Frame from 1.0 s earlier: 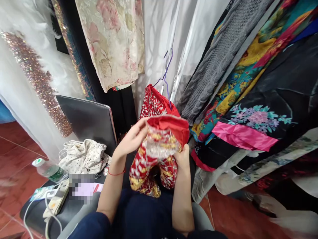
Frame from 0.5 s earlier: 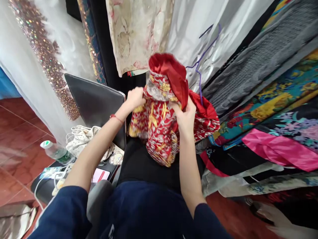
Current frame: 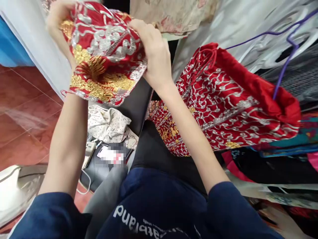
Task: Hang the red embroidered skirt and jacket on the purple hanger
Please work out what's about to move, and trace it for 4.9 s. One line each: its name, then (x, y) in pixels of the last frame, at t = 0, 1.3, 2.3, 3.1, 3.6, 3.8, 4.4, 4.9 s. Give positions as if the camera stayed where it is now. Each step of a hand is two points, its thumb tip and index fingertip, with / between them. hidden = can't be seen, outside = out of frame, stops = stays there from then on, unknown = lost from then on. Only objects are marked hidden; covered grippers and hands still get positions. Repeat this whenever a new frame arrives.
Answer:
red embroidered jacket: (105, 56) (114, 64) stops
red embroidered skirt: (229, 106) (200, 109) (224, 115) (225, 119) (227, 119) (224, 119) (215, 118) (221, 116)
left hand: (77, 12)/(83, 25) (221, 55)/(209, 49) (216, 71)/(209, 72) (209, 80)/(208, 75) (212, 79)/(209, 74) (211, 85)/(209, 74) (206, 85)/(208, 75) (200, 93)/(211, 74)
right hand: (131, 52)/(121, 25) (234, 113)/(231, 110) (214, 89)/(216, 90) (221, 93)/(217, 95) (232, 85)/(224, 87) (227, 78)/(220, 82) (199, 119)/(194, 130) (222, 89)/(213, 92)

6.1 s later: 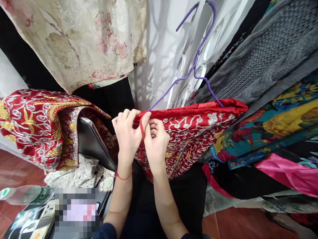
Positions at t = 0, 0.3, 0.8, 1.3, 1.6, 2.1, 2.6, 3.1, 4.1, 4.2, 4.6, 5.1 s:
red embroidered skirt: (183, 136) (181, 138) (181, 138) (183, 137) (182, 137) (180, 136) (185, 147) (177, 153) (178, 149) (165, 152) (167, 146) (166, 155)
left hand: (144, 113)/(142, 118) (146, 114)/(142, 118) (145, 115)/(143, 117) (151, 121)/(140, 116) (151, 120)/(140, 117) (149, 119)/(140, 116) (157, 117)/(149, 103) (153, 126)/(146, 125) (149, 113)/(143, 110) (148, 116)/(141, 104) (125, 100)/(125, 98) (124, 106)/(123, 108)
right hand: (148, 122)/(146, 124) (144, 122)/(145, 126) (146, 140)/(147, 149) (145, 131)/(147, 136) (147, 134)/(145, 141) (147, 132)/(145, 135) (142, 136)/(143, 141) (137, 138)/(136, 141) (146, 141)/(148, 147) (177, 129)/(173, 132) (231, 128)/(229, 125) (242, 137)/(240, 134)

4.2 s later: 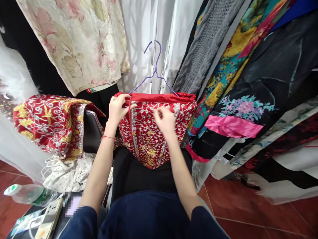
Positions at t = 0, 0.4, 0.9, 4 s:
red embroidered skirt: (151, 129) (152, 127) (152, 133) (96, 91)
left hand: (135, 105)/(129, 99) (118, 98)/(117, 98) (117, 104)/(117, 105) (63, 66)/(59, 62)
right hand: (154, 110)/(154, 114) (186, 106)/(186, 106) (191, 109)/(192, 109) (92, 49)/(89, 48)

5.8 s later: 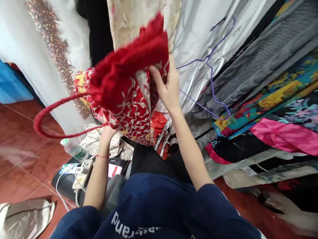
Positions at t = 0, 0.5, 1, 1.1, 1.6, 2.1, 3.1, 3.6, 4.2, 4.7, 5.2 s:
red embroidered skirt: (130, 90) (165, 132) (178, 129) (178, 129) (184, 123) (194, 118) (190, 115) (186, 121) (185, 111) (194, 112) (189, 111)
purple wire hanger: (207, 61) (207, 61) (207, 61) (207, 61) (207, 61) (206, 54) (210, 54) (209, 56) (213, 55) (216, 55) (212, 57)
right hand: (147, 75)/(145, 71) (175, 115)/(173, 112) (183, 139)/(184, 130) (188, 144)/(189, 137) (212, 134)/(206, 136) (234, 120)/(221, 116) (212, 93)/(205, 90) (215, 96)/(208, 92) (226, 98)/(219, 95) (227, 99)/(223, 92) (186, 81)/(184, 85)

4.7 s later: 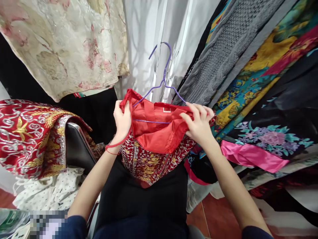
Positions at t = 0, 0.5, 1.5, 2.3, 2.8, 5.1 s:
red embroidered skirt: (154, 143) (147, 144) (151, 136) (154, 137) (153, 137) (150, 139)
left hand: (130, 103)/(129, 107) (126, 104)/(126, 110) (131, 133)/(128, 134) (132, 132)/(132, 135) (132, 129)/(130, 130) (123, 125)/(124, 129)
right hand: (185, 123)/(180, 116) (138, 110)/(140, 112) (132, 96)/(130, 97) (127, 97)/(131, 99) (129, 95)/(130, 98) (127, 123)/(128, 121)

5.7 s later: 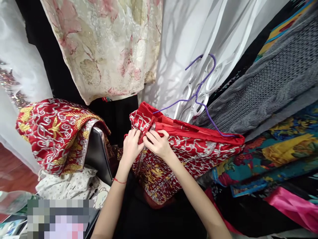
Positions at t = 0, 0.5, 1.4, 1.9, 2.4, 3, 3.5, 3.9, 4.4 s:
left hand: (143, 139)/(143, 138) (146, 144)/(145, 150) (146, 163)/(146, 168) (145, 145)/(144, 138) (150, 120)/(150, 130) (146, 136)/(144, 137) (147, 145)/(146, 147) stops
right hand: (146, 138)/(144, 139) (158, 121)/(154, 121) (150, 133)/(148, 138) (149, 138)/(147, 133) (161, 150)/(160, 149) (155, 110)/(152, 112) (155, 123)/(152, 124) (159, 125)/(157, 129) (148, 136)/(147, 140)

